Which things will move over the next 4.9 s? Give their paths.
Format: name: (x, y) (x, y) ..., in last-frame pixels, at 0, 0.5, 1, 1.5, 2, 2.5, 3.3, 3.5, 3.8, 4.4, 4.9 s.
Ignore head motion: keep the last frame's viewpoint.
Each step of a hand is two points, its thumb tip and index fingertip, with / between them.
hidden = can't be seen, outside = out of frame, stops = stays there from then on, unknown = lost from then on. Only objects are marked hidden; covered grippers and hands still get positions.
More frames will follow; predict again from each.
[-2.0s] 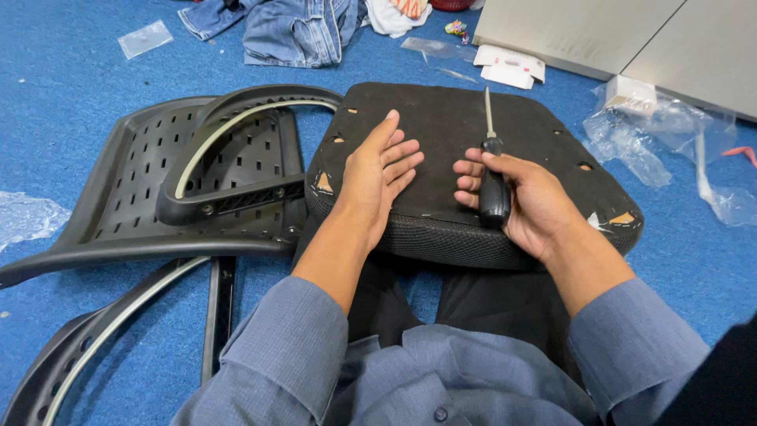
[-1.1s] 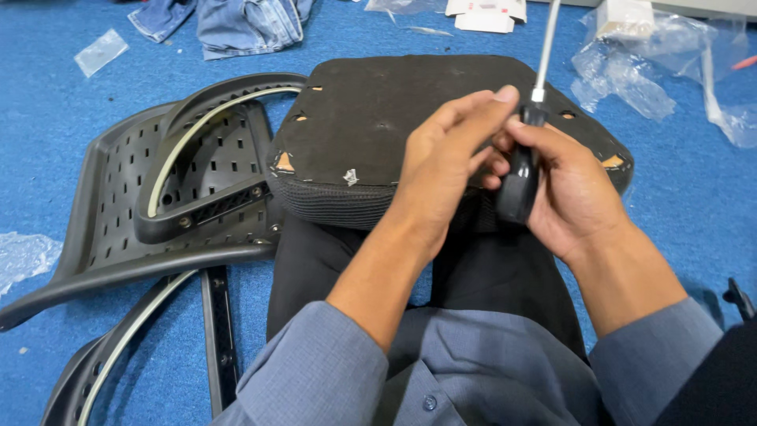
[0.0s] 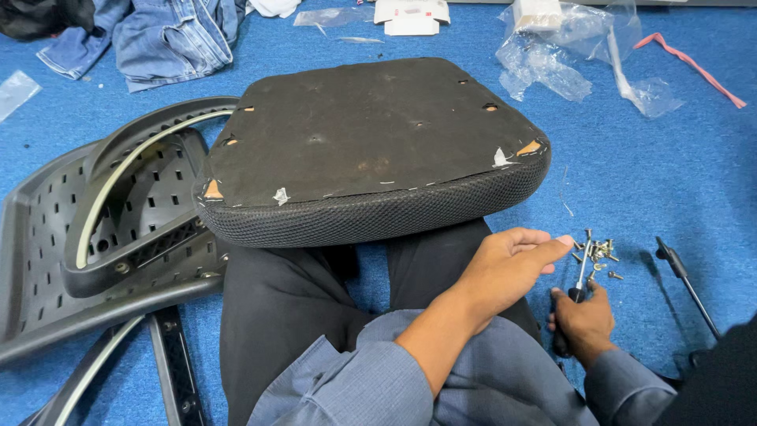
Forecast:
black-handled screwdriver: (576, 295) (598, 284) (594, 273) (597, 242) (644, 98) (445, 92) (345, 174) (338, 176) (343, 175) stops
black loop armrest: (142, 192) (142, 192) (142, 192) (142, 192) (142, 192) (142, 192) (142, 192) (142, 192) (142, 192) (142, 192) (163, 218)
small metal screw: hidden hidden hidden hidden hidden (397, 110) (327, 174) (313, 187) stops
left hand: (567, 242)/(551, 241) (557, 242)/(544, 244) (556, 250)/(545, 252) (533, 236)/(526, 233) (482, 196)/(490, 186) (346, 138)/(369, 126) (311, 188)/(313, 175) (304, 186)/(307, 175) (300, 181)/(298, 172) (209, 242)/(182, 231) (185, 287)/(162, 278)
right hand: (553, 289)/(584, 283) (571, 280)/(590, 283) (573, 270)/(580, 275) (576, 231)/(578, 238) (591, 97)/(612, 100) (398, 80)/(416, 96) (314, 166)/(322, 185) (314, 172)/(318, 189) (319, 173)/(317, 183) (323, 173)/(326, 181) (323, 172)/(328, 180)

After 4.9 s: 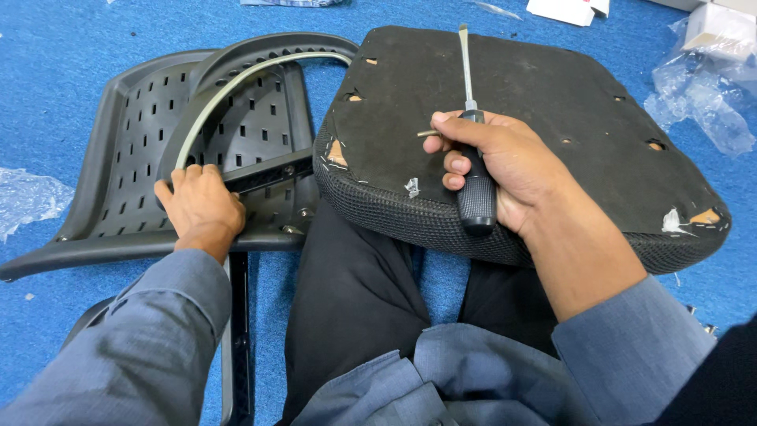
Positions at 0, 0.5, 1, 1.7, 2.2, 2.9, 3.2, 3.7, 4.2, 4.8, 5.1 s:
black-handled screwdriver: (472, 124) (478, 116) (493, 117) (493, 122) (496, 122) (494, 118) (514, 109) (547, 112) (539, 120) (544, 137) (546, 137)
black chair seat cushion: (511, 142) (511, 142) (511, 142) (511, 142) (511, 142) (511, 142) (511, 142) (511, 142) (470, 97) (391, 74) (400, 76)
black loop armrest: (246, 121) (255, 124) (206, 124) (280, 80) (354, 103) (354, 94) (354, 68) (353, 29) (315, 20) (249, 17) (257, 31)
small metal screw: (427, 134) (432, 127) (446, 123) (451, 130) (454, 131) (450, 124) (467, 109) (498, 96) (491, 105) (504, 112) (506, 112)
left hand: (236, 196)/(215, 180) (254, 181)/(237, 177) (164, 165)/(140, 153) (307, 96)/(299, 127) (343, 121)/(322, 134) (361, 85)/(366, 112) (354, 60)/(369, 77) (350, 48)/(358, 61) (364, 56)/(372, 71) (363, 24)/(356, 39) (365, 52)/(376, 62)
right hand: (444, 116)/(443, 126) (447, 111)/(446, 118) (461, 107)/(459, 114) (463, 116)/(461, 122) (466, 117)/(464, 122) (464, 116)/(458, 121) (481, 101)/(479, 107) (514, 98)/(512, 102) (508, 106)/(507, 110) (522, 111)/(523, 117) (524, 111)/(526, 117)

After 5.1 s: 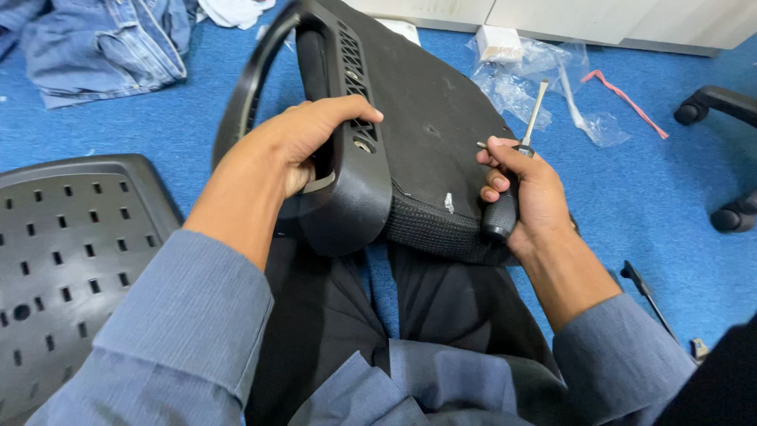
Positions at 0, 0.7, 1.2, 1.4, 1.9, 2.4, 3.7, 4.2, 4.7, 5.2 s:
black-handled screwdriver: (520, 157) (479, 127) (456, 63) (454, 35) (457, 25) (417, 20) (354, 29) (382, 32) (372, 34) (372, 36)
black chair seat cushion: (414, 133) (438, 120) (445, 25) outside outside (474, 37) (467, 50) (464, 54) (471, 24) (466, 51)
black loop armrest: (317, 118) (331, 96) (328, 24) (322, 3) (317, 9) (334, 47) (326, 64) (329, 69) (327, 39) (329, 60)
small metal screw: (481, 144) (434, 125) (410, 68) (408, 42) (411, 33) (371, 24) (321, 48) stops
left hand: (370, 117)/(362, 123) (356, 95)/(349, 101) (349, 22)/(341, 49) outside/(340, 39) outside/(335, 51) (347, 29)/(339, 80) (331, 57)/(345, 85) (328, 51)/(335, 91) (326, 19)/(338, 46) (338, 44)/(340, 72)
right hand: (498, 141)/(498, 145) (451, 125)/(448, 130) (423, 70)/(422, 78) (420, 44)/(419, 52) (423, 29)/(423, 41) (391, 15)/(379, 34) (329, 36)/(337, 55) (325, 46)/(358, 54) (328, 51)/(353, 52) (332, 50)/(357, 51)

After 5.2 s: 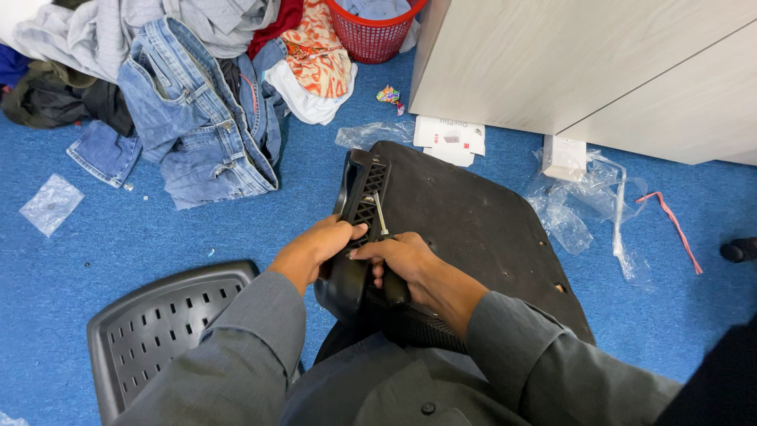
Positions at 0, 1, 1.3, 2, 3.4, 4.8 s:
black-handled screwdriver: (387, 243) (390, 240) (390, 237) (399, 238) (390, 248) (434, 224)
small metal screw: (348, 261) (353, 258) (354, 262) (362, 257) (367, 266) (367, 263)
left hand: (362, 225)/(363, 223) (365, 278)/(354, 248) (367, 276)/(352, 246) (373, 270)/(358, 248) (363, 243)/(377, 248) (376, 237)/(361, 249)
right hand: (356, 254)/(374, 257) (358, 256)/(367, 259) (362, 257)/(371, 260) (366, 252)/(377, 258) (371, 264)/(376, 252) (441, 240)/(440, 218)

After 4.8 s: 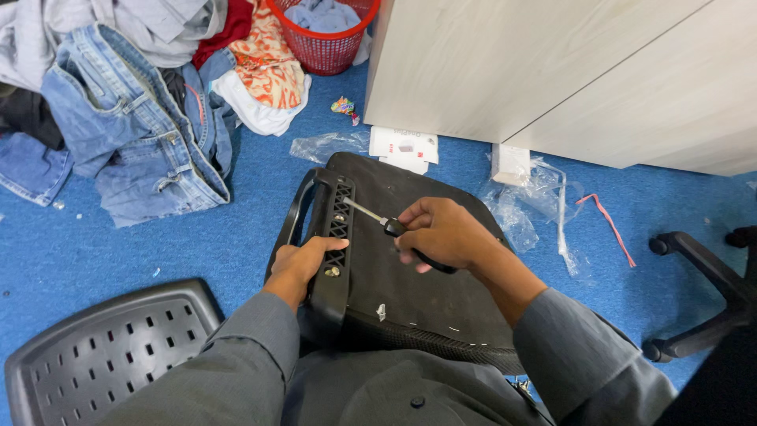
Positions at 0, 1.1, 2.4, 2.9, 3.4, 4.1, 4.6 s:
black-handled screwdriver: (397, 230) (406, 212) (411, 213) (406, 217) (396, 216) (383, 209) (368, 201)
right hand: (404, 245)/(404, 224) (427, 183)/(444, 172) (433, 183)/(447, 182) (423, 187)/(438, 179) (407, 184)/(420, 187) (396, 174)/(412, 172) (363, 149)/(403, 162)

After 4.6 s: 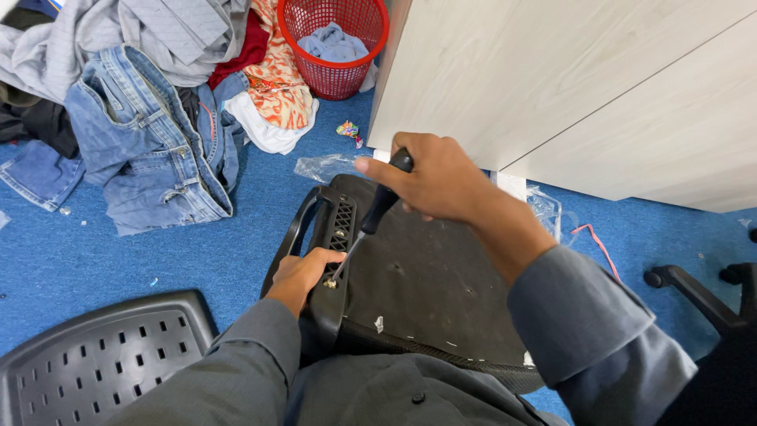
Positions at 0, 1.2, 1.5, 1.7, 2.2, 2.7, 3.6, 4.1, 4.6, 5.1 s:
black-handled screwdriver: (371, 220) (376, 214) (359, 204) (357, 207) (359, 209) (364, 211) (361, 215) (364, 209) stops
right hand: (370, 171)/(406, 185) (381, 178)/(394, 164) (358, 177)/(361, 129) (364, 195)/(364, 127) (359, 194)/(362, 132) (367, 170)/(366, 150) (364, 169)/(359, 133) (374, 168)/(372, 136) (350, 171)/(382, 159) (359, 178)/(378, 154)

